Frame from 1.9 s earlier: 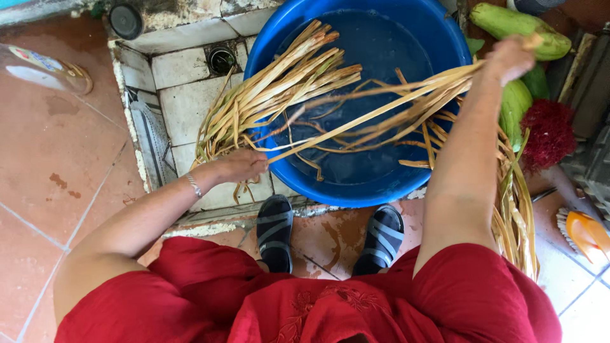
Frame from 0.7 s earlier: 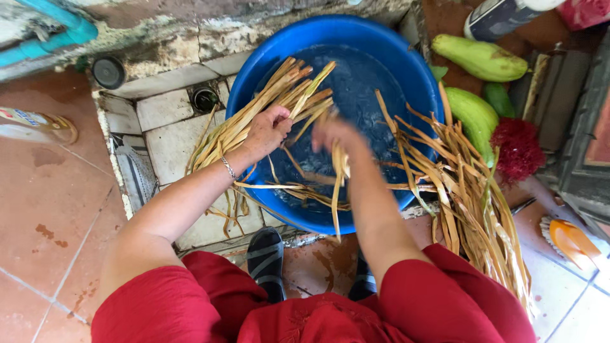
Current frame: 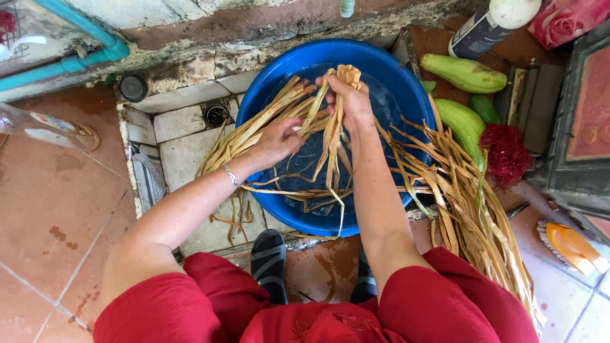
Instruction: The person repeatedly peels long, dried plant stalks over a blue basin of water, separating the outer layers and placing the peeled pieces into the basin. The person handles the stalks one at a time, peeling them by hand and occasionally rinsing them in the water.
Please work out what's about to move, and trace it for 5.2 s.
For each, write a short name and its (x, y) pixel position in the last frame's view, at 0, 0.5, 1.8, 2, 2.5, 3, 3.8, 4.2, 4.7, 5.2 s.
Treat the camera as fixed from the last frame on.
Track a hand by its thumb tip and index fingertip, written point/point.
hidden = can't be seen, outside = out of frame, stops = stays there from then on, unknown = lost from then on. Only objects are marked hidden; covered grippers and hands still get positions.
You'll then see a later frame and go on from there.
bunch of dried stalks: (334, 138) (340, 131) (374, 128) (383, 130) (384, 142) (341, 191) (332, 137) (321, 132) (341, 129) (360, 130)
greenish dried stalk: (305, 126) (307, 126) (344, 130) (338, 151) (339, 158) hidden hidden hidden hidden hidden
long tan dried stalk: hidden hidden hidden hidden hidden hidden (297, 153) (289, 132) (320, 133) (335, 136)
left hand: (300, 135)/(302, 125) (342, 70)/(341, 83) (340, 142)/(337, 156) (327, 162)/(323, 177) (284, 196)/(284, 182) (290, 140)/(290, 138) (309, 125)/(308, 122) (324, 80)/(321, 96) (329, 105)/(328, 124) (324, 147)/(323, 162)
right hand: (330, 75)/(326, 77) (349, 59)/(337, 57) (426, 58)/(418, 60) (460, 71)/(442, 69) (404, 69)/(402, 72) (330, 155)/(331, 146) (333, 86)/(328, 83) (331, 68)/(318, 66) (366, 56)/(355, 64) (416, 65)/(402, 68)

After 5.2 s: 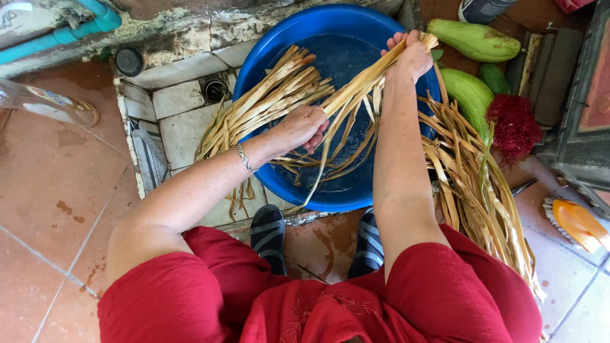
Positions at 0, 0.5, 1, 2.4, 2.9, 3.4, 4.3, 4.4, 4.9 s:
bunch of dried stalks: (360, 100) (377, 103) (406, 115) (344, 123) (332, 102) (324, 104) (368, 98) (372, 99) (391, 99)
long tan dried stalk: (334, 106) (338, 119) (363, 127) hidden hidden hidden hidden hidden hidden
broad pale dried stalk: hidden hidden hidden (296, 80) (290, 115) (292, 102) (341, 102) (343, 102) (342, 115)
left hand: (321, 116)/(320, 132) (314, 134)/(314, 151) (284, 168)/(279, 185) (300, 86)/(300, 86) (311, 71)/(315, 73) (325, 53)/(315, 62) (333, 108)/(333, 126) (331, 114)/(330, 131) (315, 135)/(315, 153)
right hand: (421, 26)/(407, 30) (452, 29)/(440, 33) (501, 56)/(489, 50) (343, 63)/(343, 62) (330, 44)/(331, 37) (332, 32)/(325, 33) (414, 21)/(406, 27) (425, 21)/(418, 24) (450, 24)/(443, 22)

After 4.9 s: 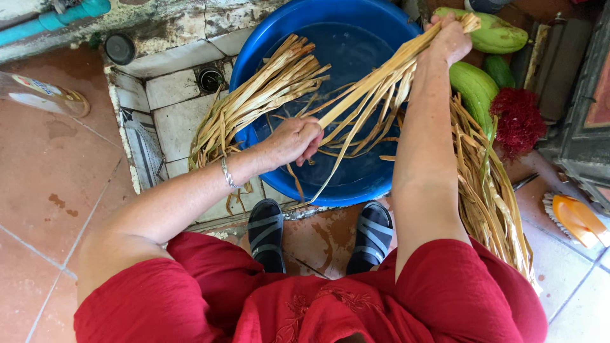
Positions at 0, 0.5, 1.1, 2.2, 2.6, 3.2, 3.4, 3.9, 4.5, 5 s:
bunch of dried stalks: (393, 91) (405, 102) (346, 115) (341, 89) (347, 96) (348, 105) (343, 104) (337, 107) stops
broad pale dried stalk: (343, 107) (359, 119) hidden hidden hidden hidden hidden hidden hidden hidden
thick tan dried stalk: hidden hidden hidden (294, 104) (282, 91) (284, 28) (273, 28) (292, 48) (284, 36) (290, 49)
left hand: (316, 128)/(315, 146) (294, 161)/(290, 178) (271, 100)/(272, 93) (326, 48)/(327, 51) (337, 32)/(334, 47) (281, 42)/(275, 24) (265, 30)/(266, 4) (280, 62)/(280, 73) (270, 34)/(266, 35) (293, 58)/(298, 29)
right hand: (456, 12)/(449, 10) (482, 30)/(476, 28) (339, 73)/(343, 67) (342, 24)/(340, 26) (337, 20)/(338, 14) (323, 30)/(318, 2) (315, 45)/(310, 27) (311, 40)/(308, 32) (304, 39)/(307, 37) (304, 49)/(301, 39)

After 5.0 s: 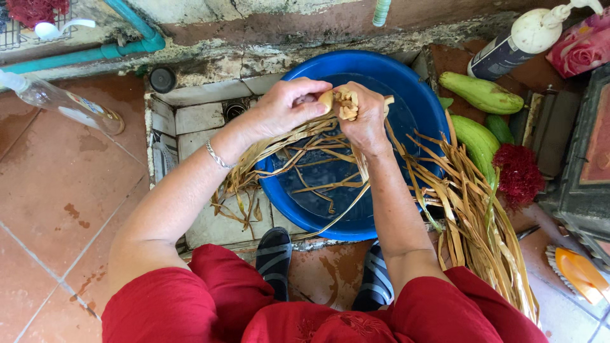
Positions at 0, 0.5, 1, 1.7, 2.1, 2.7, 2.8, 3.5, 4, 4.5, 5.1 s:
bunch of dried stalks: (357, 154) (353, 156) (349, 135) (385, 132) (364, 150) (378, 130) (379, 130) (379, 129) (376, 130) (360, 139) (370, 138)
thick tan dried stalk: (324, 101) (324, 100) (316, 71) (325, 87) (309, 87) (300, 98) (295, 95) (308, 116) (307, 115) (307, 75) (338, 124)
left hand: (327, 109)/(333, 86) (327, 107)/(326, 94) (313, 72)/(316, 66) (296, 103)/(298, 102) (306, 95)/(308, 82) (288, 102)/(289, 107) (289, 98)/(283, 93) (302, 125)/(304, 112) (302, 115)/(304, 111) (301, 82)/(304, 70) (306, 147)/(308, 146)
right hand: (335, 102)/(335, 94) (333, 105)/(332, 95) (346, 76)/(351, 59) (421, 62)/(432, 55) (337, 94)/(336, 80) (319, 111)/(320, 100) (313, 120)/(315, 105) (317, 122)/(320, 111) (310, 130)/(311, 111) (381, 69)/(369, 71) (426, 72)/(414, 76)

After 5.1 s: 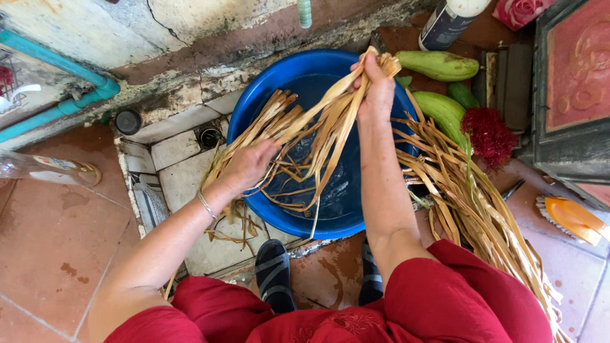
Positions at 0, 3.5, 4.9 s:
bunch of dried stalks: (335, 129) (388, 120) (340, 114)
thick tan dried stalk: (300, 122) (345, 185) hidden
left hand: (276, 152)/(277, 150) (274, 296)/(271, 303) (317, 156)/(302, 147)
right hand: (371, 53)/(361, 59) (454, 33)/(462, 39) (372, 71)/(386, 60)

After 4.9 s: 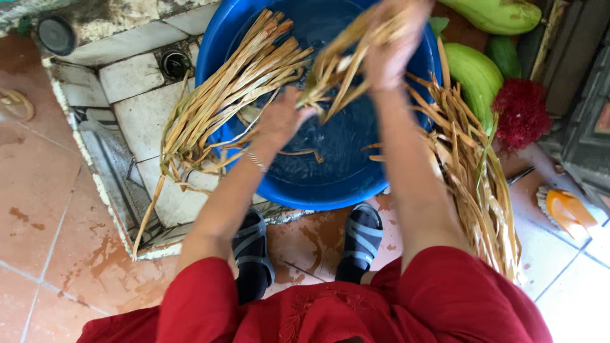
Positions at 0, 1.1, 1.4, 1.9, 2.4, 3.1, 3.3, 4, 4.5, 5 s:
bunch of dried stalks: (343, 57) (324, 61) (332, 83) outside (505, 323) (426, 212) (426, 212) hidden hidden hidden
flat tan dried stalk: hidden hidden hidden hidden hidden hidden hidden (250, 40) (192, 31) (189, 37)
left hand: (307, 107)/(290, 93) (279, 88)/(271, 51) (242, 50)/(233, 38) (213, 92)/(211, 85) (205, 102)/(204, 89) (237, 81)/(225, 71) (238, 66)/(233, 58) (225, 61)/(219, 48) (155, 35)/(151, 13) (184, 49)/(173, 31)
right hand: (397, 0)/outside (432, 63)/(455, 44) (590, 125)/(605, 111) outside (516, 342)/(520, 342) (525, 272)/(533, 275) (452, 176)/(461, 172) (333, 4)/outside (264, 65)/(257, 62) (253, 61)/(246, 51)

